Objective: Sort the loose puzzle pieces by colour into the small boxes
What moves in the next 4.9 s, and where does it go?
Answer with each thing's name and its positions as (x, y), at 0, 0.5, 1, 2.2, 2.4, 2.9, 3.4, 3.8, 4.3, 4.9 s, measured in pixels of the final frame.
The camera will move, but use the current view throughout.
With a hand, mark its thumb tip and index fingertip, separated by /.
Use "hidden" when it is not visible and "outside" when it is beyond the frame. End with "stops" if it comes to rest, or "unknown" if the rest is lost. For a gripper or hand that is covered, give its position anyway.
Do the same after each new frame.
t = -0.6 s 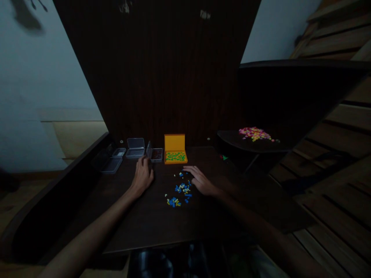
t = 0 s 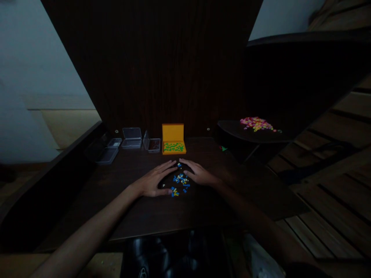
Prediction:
left hand: (171, 193)/(178, 168) (173, 190)/(177, 165) (173, 190)/(174, 161) (168, 186)/(176, 168) (167, 187)/(176, 170) (167, 182)/(171, 182) (161, 167)/(164, 166) (139, 156)/(141, 147) (142, 155)/(140, 148) (140, 158)/(141, 153)
right hand: (184, 172)/(178, 161) (184, 168)/(178, 160) (188, 173)/(179, 159) (179, 181)/(174, 173) (180, 180)/(173, 171) (180, 176)/(174, 173) (183, 173)/(176, 171) (186, 168)/(178, 165) (189, 164)/(182, 163) (188, 164)/(184, 165)

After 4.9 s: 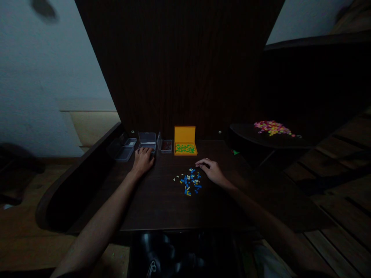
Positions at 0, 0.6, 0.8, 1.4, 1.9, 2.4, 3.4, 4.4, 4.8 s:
larger clear hinged plastic box: (147, 144) (148, 151) (148, 152) (150, 152) (151, 152) (149, 151) (172, 156) (173, 162) (173, 162)
left hand: (153, 157)/(154, 152) (149, 152)/(150, 148) (146, 153)/(146, 144) (151, 155)/(148, 150) (158, 158)/(152, 154) (155, 159)/(153, 160) (171, 165)/(175, 165) (175, 167)/(169, 167) (168, 171)/(162, 150)
right hand: (199, 165)/(195, 166) (196, 170)/(192, 171) (198, 171)/(192, 172) (198, 172)/(194, 174) (196, 174)/(194, 174) (196, 173)/(195, 173) (196, 168)/(195, 170) (198, 166)/(198, 168) (200, 169)/(197, 170)

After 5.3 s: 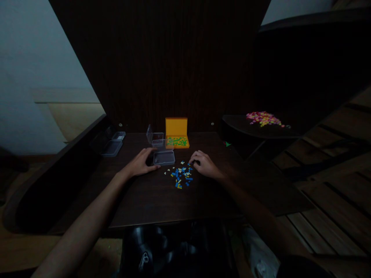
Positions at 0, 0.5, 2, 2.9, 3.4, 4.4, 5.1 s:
small blue puzzle piece: hidden hidden (188, 165) (167, 158) stops
right hand: (195, 163)/(189, 165) (192, 164)/(186, 165) (190, 165)/(187, 166) (169, 159)/(168, 161) (183, 152)/(179, 153) (186, 165)/(183, 164) (185, 166)/(183, 166)

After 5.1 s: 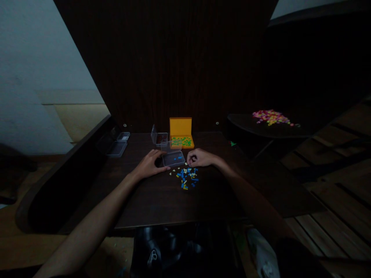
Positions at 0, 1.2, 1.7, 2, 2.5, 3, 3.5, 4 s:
right hand: (190, 166)/(188, 166) (192, 166)/(191, 167) (189, 163)/(191, 163) (190, 165)/(190, 164) (190, 157)/(189, 158) (186, 163)/(184, 164) (186, 157)/(183, 161) (187, 158)/(183, 160)

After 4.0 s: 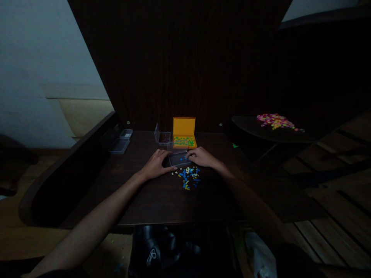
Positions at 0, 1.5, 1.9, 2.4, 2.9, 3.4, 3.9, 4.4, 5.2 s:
right hand: (189, 158)/(185, 160) (193, 171)/(191, 172) (189, 163)/(189, 164) (186, 161)/(184, 162) (191, 164)/(190, 165) (191, 168)/(189, 167) (193, 168)/(191, 169) (188, 159)/(187, 158) (187, 157)/(185, 157)

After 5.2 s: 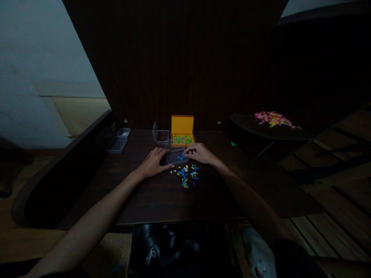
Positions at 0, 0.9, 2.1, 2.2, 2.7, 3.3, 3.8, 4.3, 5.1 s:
right hand: (185, 155)/(183, 156) (185, 156)/(182, 156) (191, 149)/(190, 151) (195, 156)/(194, 156) (198, 170)/(198, 170) (198, 168)/(196, 170) (197, 170)/(195, 171) (199, 166)/(197, 167) (197, 162)/(195, 165)

